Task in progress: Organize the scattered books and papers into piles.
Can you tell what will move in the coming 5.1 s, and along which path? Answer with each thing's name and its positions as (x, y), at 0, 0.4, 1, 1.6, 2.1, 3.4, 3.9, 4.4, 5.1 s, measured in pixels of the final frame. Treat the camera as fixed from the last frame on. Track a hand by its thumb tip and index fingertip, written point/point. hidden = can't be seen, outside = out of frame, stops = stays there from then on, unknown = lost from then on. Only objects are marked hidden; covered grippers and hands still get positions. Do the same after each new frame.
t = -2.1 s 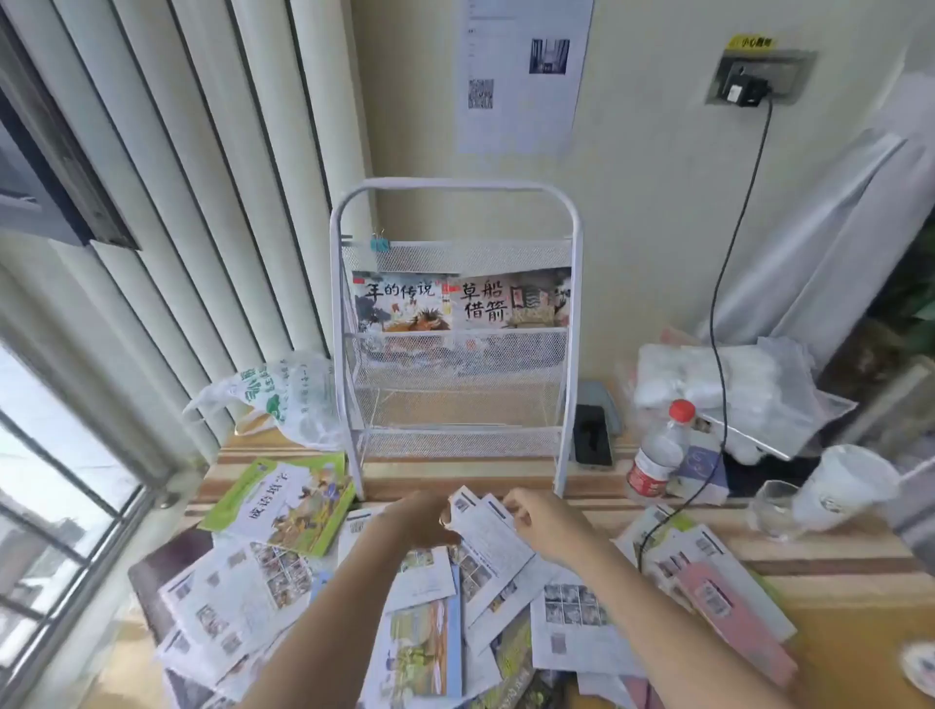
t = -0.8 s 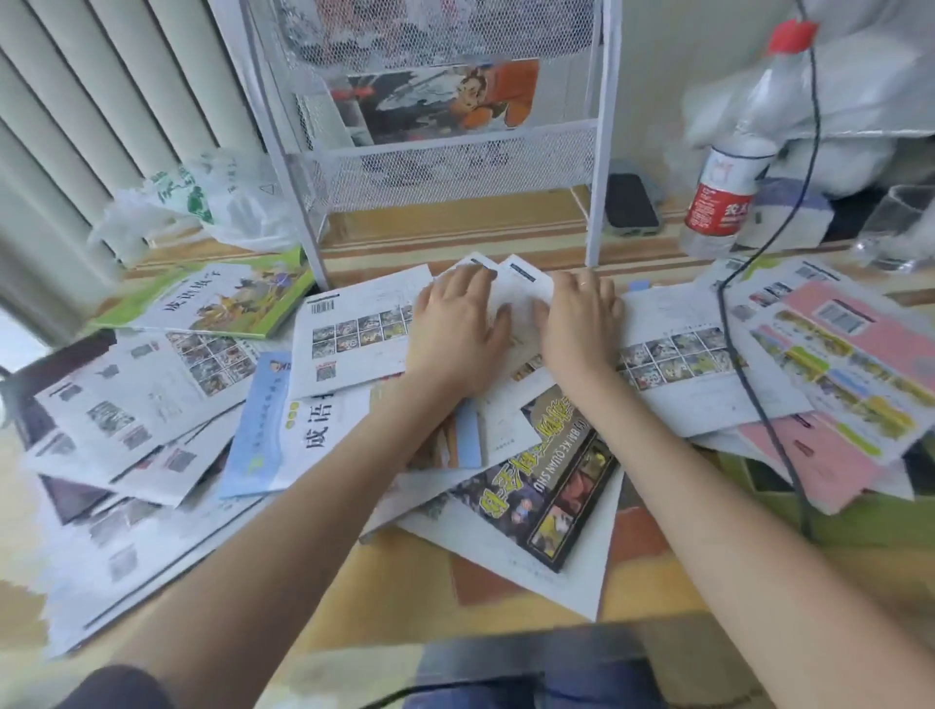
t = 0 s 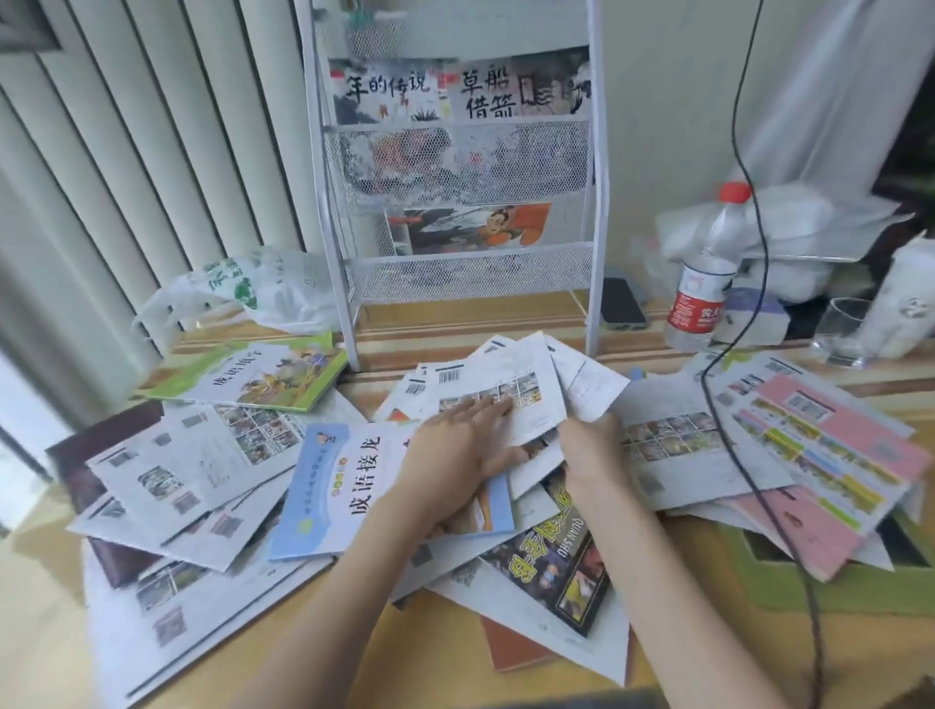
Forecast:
Mulan picture booklet: (494, 392) (479, 356) (456, 434) (457, 446) (455, 397) (392, 497) (373, 500) (378, 499) hidden
Wu Song tiger picture booklet: (544, 383) (592, 348) (484, 390) (489, 397) (500, 400) (436, 434) (426, 434) (424, 456) hidden
Butterfly Lovers picture booklet: (584, 383) (688, 308) (502, 389) (508, 386) (513, 373) (525, 391) (517, 391) (514, 380) (453, 436)
left hand: (523, 447)/(508, 397) (440, 387)/(451, 399) (424, 389)/(424, 372) (434, 417)/(434, 372) (460, 405)/(469, 395) (405, 400)/(391, 386) (397, 405)/(384, 396) (399, 397)/(381, 369) (427, 404)/(377, 338)
right hand: (552, 415)/(554, 399) (649, 336)/(674, 327) (497, 431)/(479, 387) (512, 413)/(502, 392) (523, 414)/(518, 384) (482, 470)/(514, 386) (567, 419)/(532, 392) (560, 415)/(548, 420) (594, 427)/(616, 368)

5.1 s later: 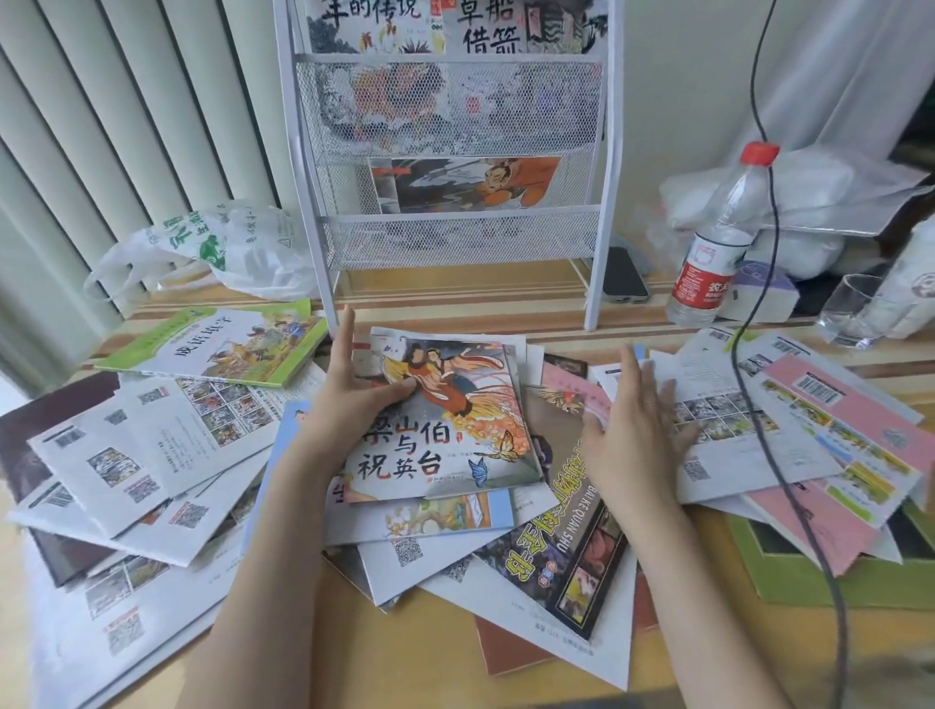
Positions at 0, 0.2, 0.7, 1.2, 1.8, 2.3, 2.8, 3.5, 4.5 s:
Butterfly Lovers picture booklet: (443, 417) (473, 424) (476, 418) (464, 425) (406, 428) (418, 394) hidden hidden hidden
Shennong picture booklet (神农尝百草): (719, 421) (706, 419) (684, 413) (630, 295) (476, 419) (486, 422) (491, 365) (473, 355) (410, 240)
left hand: (415, 383)/(359, 307) (437, 388)/(420, 314) (438, 380)/(426, 327) (443, 365)/(439, 325) (417, 346)/(436, 366) (455, 382)/(407, 311) (455, 377)/(440, 338) (460, 371)/(445, 342) (342, 270)/(338, 280)
right hand: (595, 409)/(622, 346) (613, 424)/(624, 355) (611, 420)/(604, 403) (533, 334)/(489, 336) (433, 392)/(397, 398) (532, 376)/(543, 347) (567, 316)/(549, 309) (499, 354)/(508, 352) (435, 259)/(457, 252)

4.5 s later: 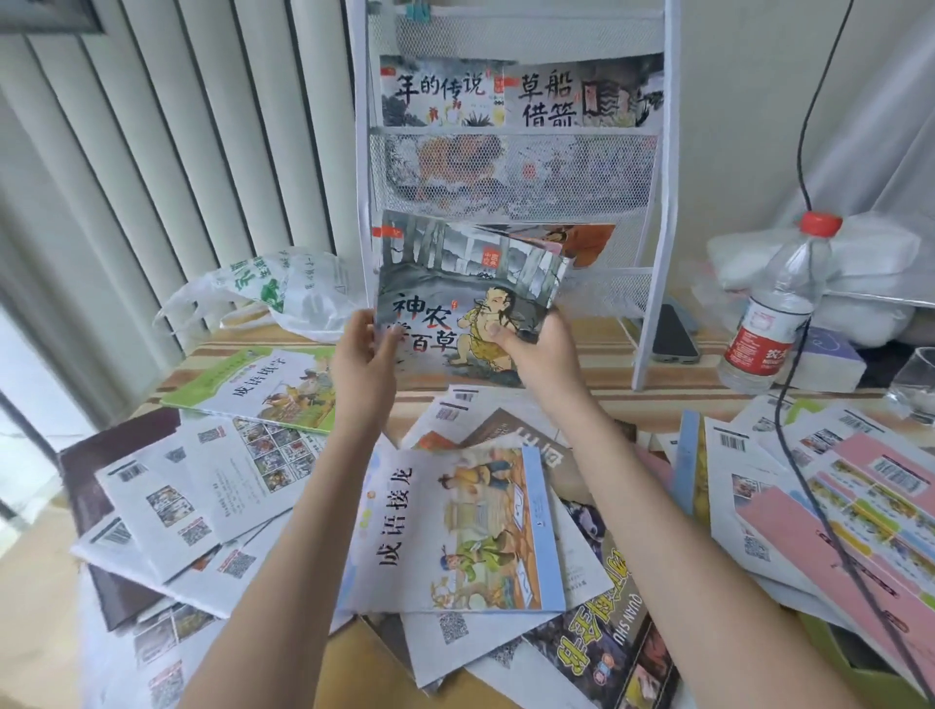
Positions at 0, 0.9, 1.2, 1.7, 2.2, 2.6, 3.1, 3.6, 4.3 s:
Shennong picture booklet (神农尝百草): (467, 300) (431, 329) (425, 330) stops
blue idiom chain book (成语接龙): (446, 529) (446, 529) (446, 529) (446, 529) (450, 610) (497, 543) (498, 519) (520, 512) (451, 495)
green idiom crossword book (成语填字): (263, 387) (263, 387) (263, 387) (263, 387) (263, 387) (263, 387) (259, 379) (352, 347) (529, 485)
left hand: (398, 323)/(393, 332) (374, 361)/(372, 359) (371, 376)/(349, 340) (371, 367)/(343, 304) (434, 485)/(408, 446) (324, 423)/(298, 419) (293, 406)/(293, 377) (255, 457)/(278, 403) (480, 467)/(414, 423)
right hand: (488, 316)/(510, 310) (474, 400)/(494, 377) (473, 388)/(489, 354) (519, 380)/(508, 358) (455, 512)/(467, 455) (541, 471)/(560, 451) (554, 461)/(573, 448) (583, 454)/(590, 459) (592, 464)/(581, 451)

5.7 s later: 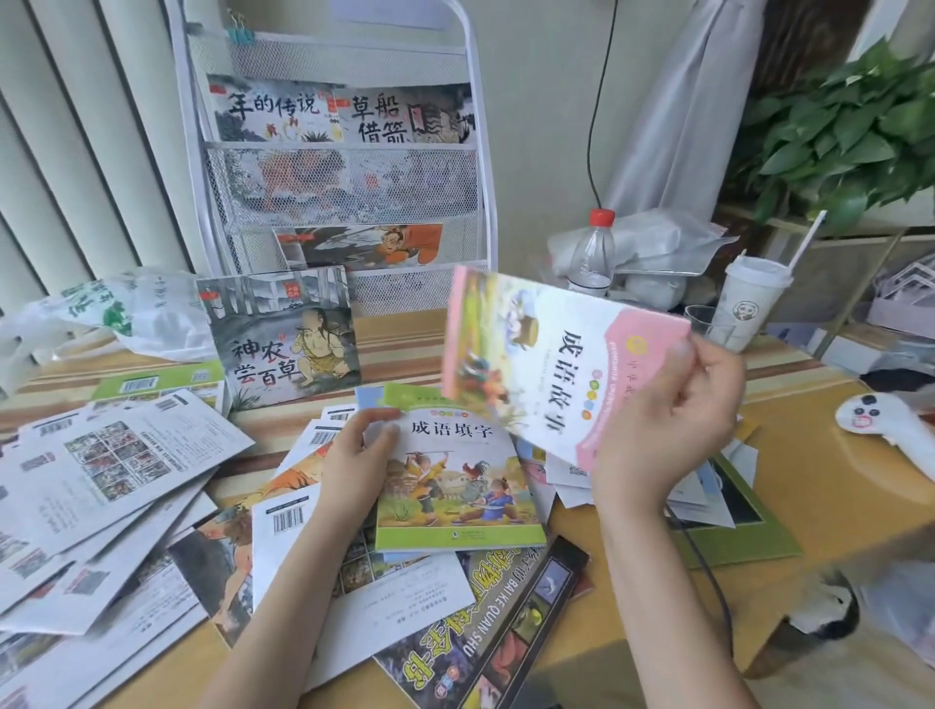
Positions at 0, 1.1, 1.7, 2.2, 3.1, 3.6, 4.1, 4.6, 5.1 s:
blue idiom chain book (成语接龙): (368, 398) (353, 320) hidden hidden hidden hidden hidden hidden hidden
green idiom crossword book (成语填字): (456, 471) (451, 279) hidden hidden hidden hidden hidden hidden hidden
pink idiom story book (成语故事): (562, 365) (447, 402) (473, 301) (463, 300) (470, 298) (474, 285) stops
Sima Guang picture booklet (司马光砸缸): hidden (658, 405) (658, 405) (658, 405) (658, 405) (644, 420) (630, 441) (594, 415) (533, 348)
pale blue picture booklet (东郭先生): hidden (616, 458) (616, 458) (616, 458) (616, 458) (589, 453) (573, 441) (576, 411) (545, 422)
blue and white idiom story book: hidden hidden hidden hidden (706, 435) (706, 435) (706, 435) (706, 435) (628, 433)
left hand: (393, 423)/(404, 416) (408, 393)/(379, 342) (457, 313)/(426, 299) (438, 324)/(419, 328) (502, 360)/(491, 347) (556, 416)/(544, 392) (540, 413)/(536, 386) (577, 419)/(565, 415) (498, 339)/(489, 333)
right hand: (691, 350)/(680, 340) (485, 338)/(487, 328) (494, 303)/(503, 288) (491, 311)/(506, 304) (558, 370)/(575, 333) (585, 425)/(580, 397) (536, 489)/(561, 412) (618, 386)/(593, 402) (652, 429)/(640, 416)

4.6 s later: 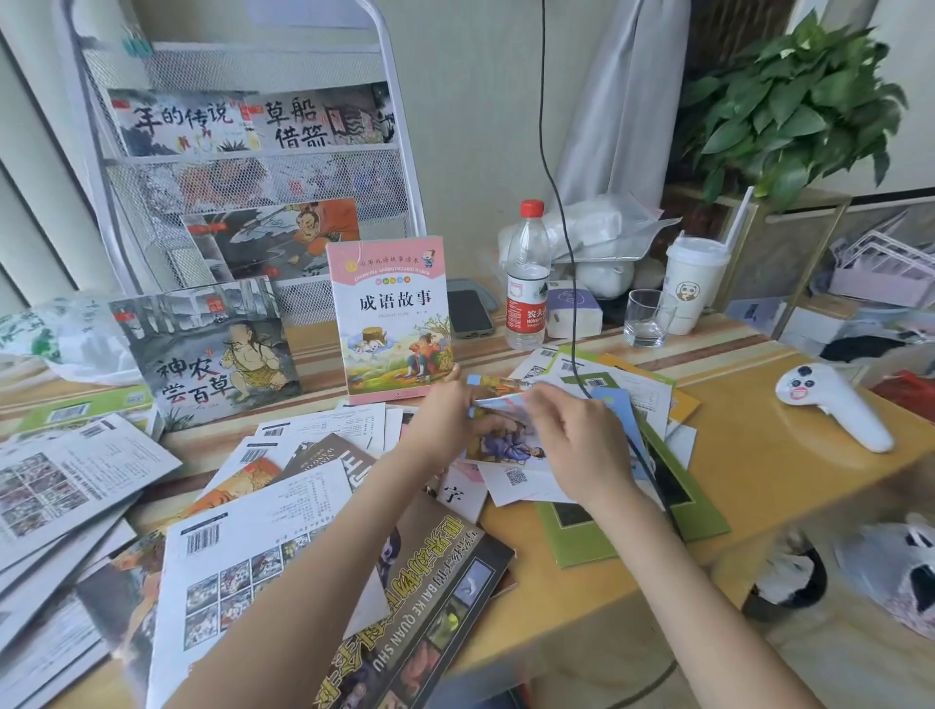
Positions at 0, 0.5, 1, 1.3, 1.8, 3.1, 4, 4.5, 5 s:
Sima Guang picture booklet (司马光砸缸): (519, 409) (450, 347) (474, 388) (450, 372) (376, 393) (412, 425) (484, 389) (488, 348) (438, 308)
pale blue picture booklet (东郭先生): (504, 406) (469, 421) (392, 335) (352, 329) hidden hidden hidden hidden hidden
Pangu picture booklet (盘古开天辟地): (263, 570) (263, 570) (263, 570) (263, 570) (263, 570) (185, 347) (377, 404) (394, 418) (380, 391)
blue and white idiom story book: (562, 431) (558, 423) (592, 431) stops
left hand: (507, 414)/(497, 411) (416, 340)/(406, 334) (413, 373)/(410, 375) (362, 353)/(376, 390) (346, 438)/(329, 424) (231, 319)/(214, 341) (354, 494)/(372, 441) (326, 404)/(298, 430) (334, 407)/(293, 396)
right hand: (526, 379)/(515, 396) (587, 418)/(579, 405) (507, 368)/(510, 356) (489, 352)/(491, 334) (402, 391)/(409, 382) (442, 411)/(444, 396) (481, 391)/(491, 387) (504, 377)/(506, 374) (432, 367)/(421, 377)

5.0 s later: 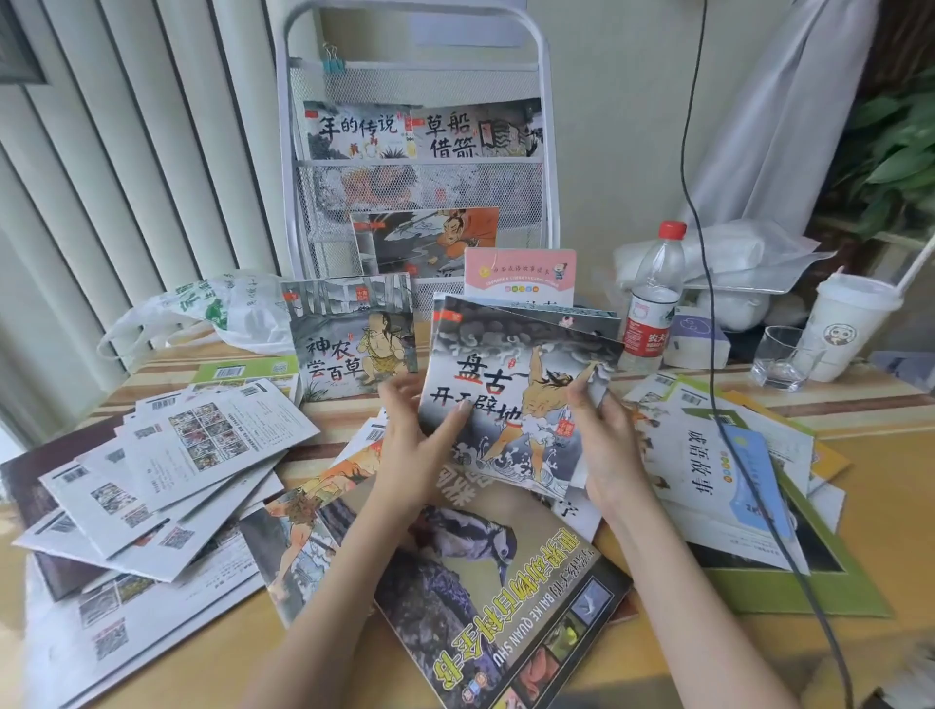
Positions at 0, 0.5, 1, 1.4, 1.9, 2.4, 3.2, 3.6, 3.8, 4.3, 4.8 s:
Pangu picture booklet (盘古开天辟地): (514, 395) (471, 405) (418, 372) (340, 316) (340, 320) (335, 318) (305, 346) stops
bird encyclopedia with woodpecker cover: (482, 577) (482, 577) (482, 577) (482, 577) (482, 577) (482, 577) (504, 574) (481, 563) (465, 552) (408, 408) (515, 394)
animal encyclopedia with tiger cover: hidden hidden hidden hidden hidden hidden hidden hidden hidden (509, 377) (392, 347)
left hand: (469, 403)/(435, 387) (464, 389)/(428, 349) (389, 405)/(364, 400) (323, 358)/(308, 351) (315, 373)/(302, 365) (309, 370)/(301, 367) (441, 472)/(423, 425) (415, 473)/(390, 407) (398, 459)/(394, 443) (272, 397)/(258, 394) (375, 455)/(375, 425)
right hand: (568, 379)/(553, 387) (508, 389)/(516, 380) (486, 396)/(499, 396) (411, 338)/(420, 326) (416, 359)/(422, 342) (419, 363)/(423, 334) (474, 442)/(484, 420) (454, 515)/(466, 426) (443, 515)/(449, 410) (539, 439)/(561, 450) (520, 442)/(528, 447)

